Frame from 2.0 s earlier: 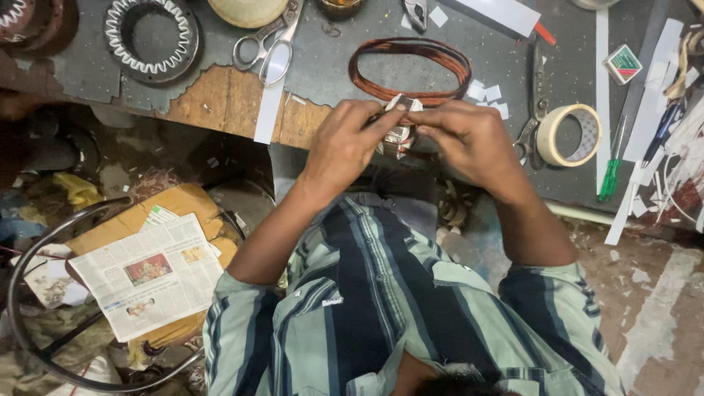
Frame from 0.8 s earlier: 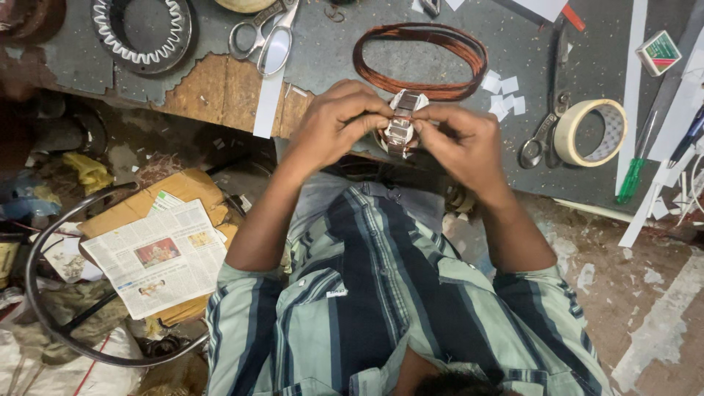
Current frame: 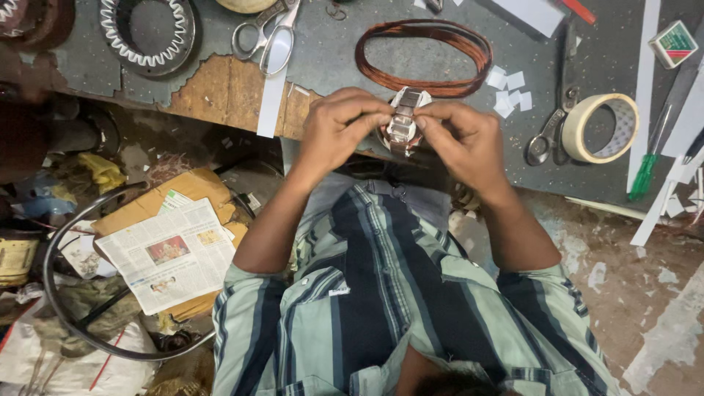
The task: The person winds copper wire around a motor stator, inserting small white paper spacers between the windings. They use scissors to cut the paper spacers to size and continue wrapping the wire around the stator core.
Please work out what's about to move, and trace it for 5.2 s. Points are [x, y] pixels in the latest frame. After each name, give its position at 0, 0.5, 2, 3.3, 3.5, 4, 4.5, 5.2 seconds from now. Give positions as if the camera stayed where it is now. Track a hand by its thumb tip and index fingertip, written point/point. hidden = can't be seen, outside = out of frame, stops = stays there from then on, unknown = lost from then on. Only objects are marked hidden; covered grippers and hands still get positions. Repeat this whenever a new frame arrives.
small white paper spacer: [503, 109] [503, 109] [417, 171] [418, 119] [417, 121] [411, 122] [411, 121] hidden
left hand: [388, 115]/[389, 107] [379, 122]/[394, 107] [404, 174]/[410, 162] [405, 147]/[397, 114] [405, 146]/[398, 113] [404, 144]/[398, 111] [405, 144]/[397, 111] [412, 149]/[415, 117]
right hand: [423, 121]/[420, 111] [465, 132]/[462, 117] [420, 175]/[424, 166] [431, 125]/[438, 116] [428, 131]/[433, 121] [425, 129]/[433, 118] [435, 127]/[434, 116] [481, 133]/[482, 110]

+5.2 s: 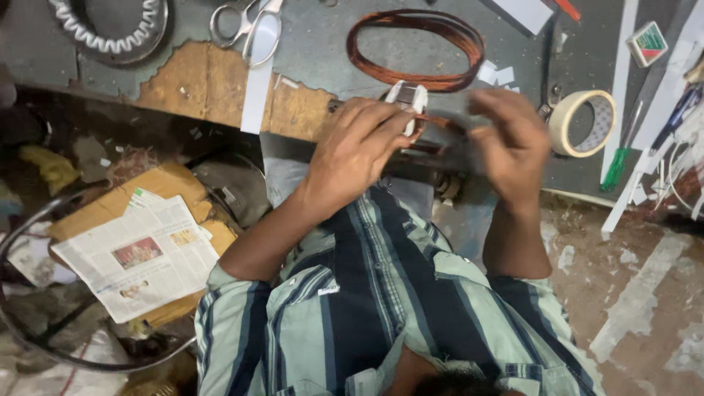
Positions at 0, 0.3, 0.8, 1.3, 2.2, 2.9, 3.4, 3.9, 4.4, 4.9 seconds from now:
motor stator with copper windings: [405, 112] [401, 113] [398, 101] [398, 101] [408, 92] [407, 91] [406, 95] [421, 101] [411, 96] [402, 90]
small white paper spacer: [496, 94] [496, 94] [438, 171] [409, 163] [410, 122] [401, 117] [398, 121] hidden hidden hidden
left hand: [406, 143]/[411, 109] [388, 145]/[417, 111] [426, 203]/[436, 184] [398, 173]/[404, 151] [388, 135]/[381, 122] [386, 131]/[375, 116] [388, 137]/[378, 123] [432, 129]/[424, 80] [417, 114]/[423, 64] [461, 137]/[463, 117]
right hand: [477, 128]/[480, 103] [495, 129]/[498, 113] [447, 178]/[452, 170] [411, 170]/[418, 155] [420, 130]/[419, 115] [408, 127]/[422, 124] [406, 129]/[412, 114] [446, 116]/[444, 96] [452, 113]/[449, 102] [434, 162]/[433, 122]

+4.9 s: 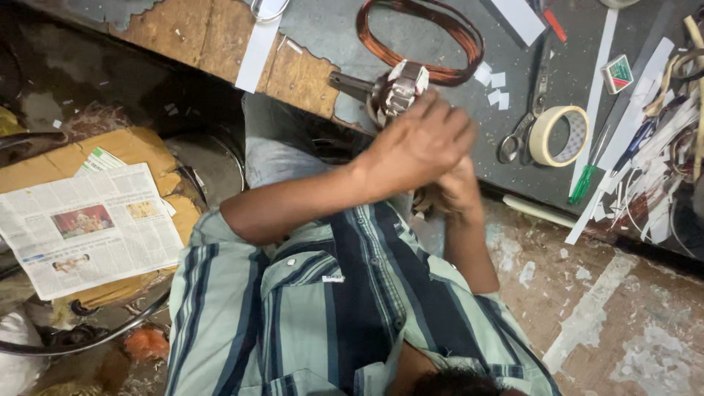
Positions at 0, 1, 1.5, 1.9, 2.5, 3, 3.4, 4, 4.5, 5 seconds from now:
small white paper spacer: [504, 101] [504, 101] [504, 101] [504, 101] [504, 101] [504, 101] [443, 166] [411, 169] [406, 161] [407, 161]
left hand: [456, 140]/[461, 121] [387, 137]/[391, 125] [372, 141]/[393, 131] [384, 129]/[387, 119] [371, 121]/[378, 113] [357, 143]/[334, 85] [385, 188]/[389, 177] [402, 172]/[408, 156] [394, 168]/[399, 147] [396, 168]/[402, 152]
right hand: [425, 164]/[425, 127] [423, 137]/[422, 130] [406, 149]/[424, 130] [410, 139]/[427, 126] [409, 143]/[429, 134] [436, 151]/[443, 133] [431, 182]/[444, 164] [412, 178]/[413, 171] [407, 171]/[409, 160] [406, 171]/[414, 157]

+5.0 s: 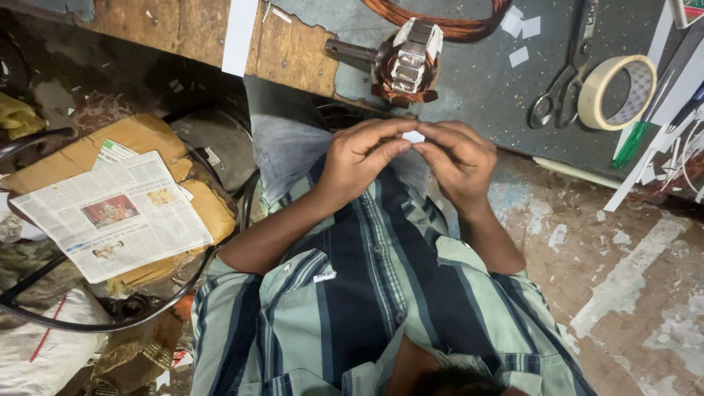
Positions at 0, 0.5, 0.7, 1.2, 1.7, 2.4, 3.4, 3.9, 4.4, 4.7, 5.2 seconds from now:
small white paper spacer: [414, 137] [416, 102] [411, 95] [403, 103] [401, 90] hidden hidden hidden hidden hidden hidden
left hand: [402, 145]/[409, 124] [383, 104]/[357, 66] [387, 97]/[374, 63] [388, 95]/[379, 77] [385, 92]/[384, 76] [386, 93]/[385, 82] [386, 79]/[372, 11] [399, 99]/[392, 70] [371, 116]/[369, 99] [368, 110]/[360, 104] [324, 78]/[328, 64]
right hand: [415, 145]/[424, 129] [430, 103]/[430, 102] [432, 100]/[432, 98] [419, 99]/[431, 108] [419, 99]/[432, 84] [414, 97]/[435, 67] [435, 84]/[446, 79] [414, 96]/[425, 76] [394, 106]/[404, 112] [387, 105]/[397, 114] [397, 102]/[410, 94]

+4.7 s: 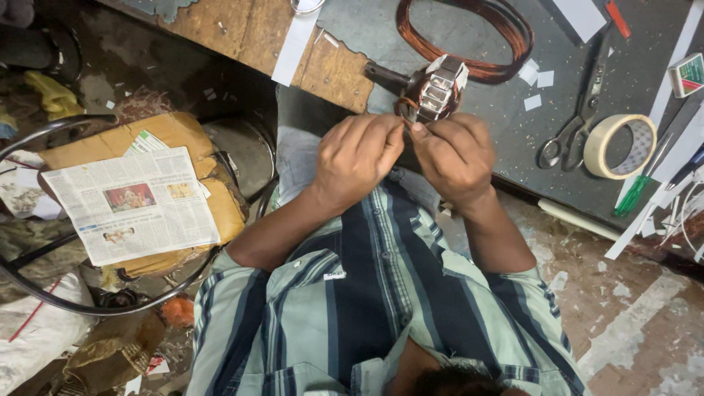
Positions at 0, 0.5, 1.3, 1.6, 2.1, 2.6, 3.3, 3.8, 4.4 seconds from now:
motor stator with copper windings: [437, 90] [458, 84] [450, 115] [474, 110] [459, 98] [477, 98] [482, 105] [478, 107] [477, 107]
left hand: [398, 128]/[392, 121] [363, 97]/[369, 85] [447, 74]/[457, 50] [433, 142]/[500, 33] [419, 138]/[455, 67] [414, 124]/[429, 100] [439, 111]/[457, 83] [446, 100]/[457, 79] [447, 89]/[452, 74]
right hand: [414, 126]/[422, 135] [423, 125]/[437, 118] [463, 90]/[467, 81] [434, 147]/[498, 76] [418, 137]/[483, 80] [446, 133]/[458, 122] [463, 109]/[469, 101] [464, 101]/[470, 100] [460, 105]/[464, 96]

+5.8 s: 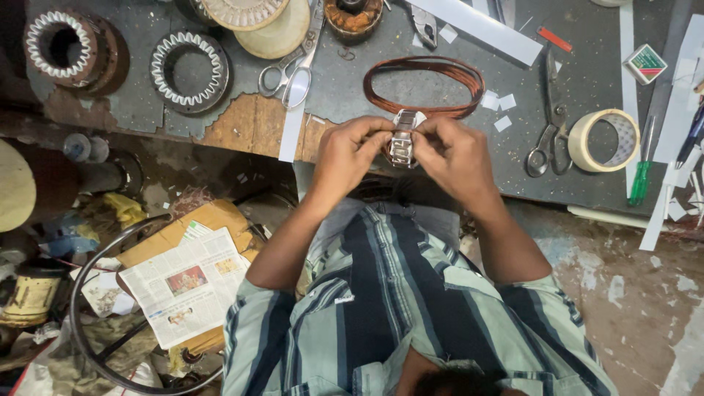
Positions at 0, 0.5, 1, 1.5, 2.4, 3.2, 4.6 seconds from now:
small white paper spacer: [507, 102] [507, 102] [507, 102] [507, 102] [485, 165] [396, 179] [403, 135]
left hand: [388, 135]/[389, 126] [385, 133]/[384, 127] [383, 138]/[383, 129] [361, 150]/[363, 132] [418, 210]/[424, 194] [396, 188]/[401, 170] [404, 180]/[395, 143]
right hand: [416, 138]/[422, 132] [413, 138]/[419, 130] [413, 144]/[415, 134] [458, 151]/[458, 133] [474, 193]/[490, 172] [412, 186]/[417, 172] [423, 154]/[426, 145]

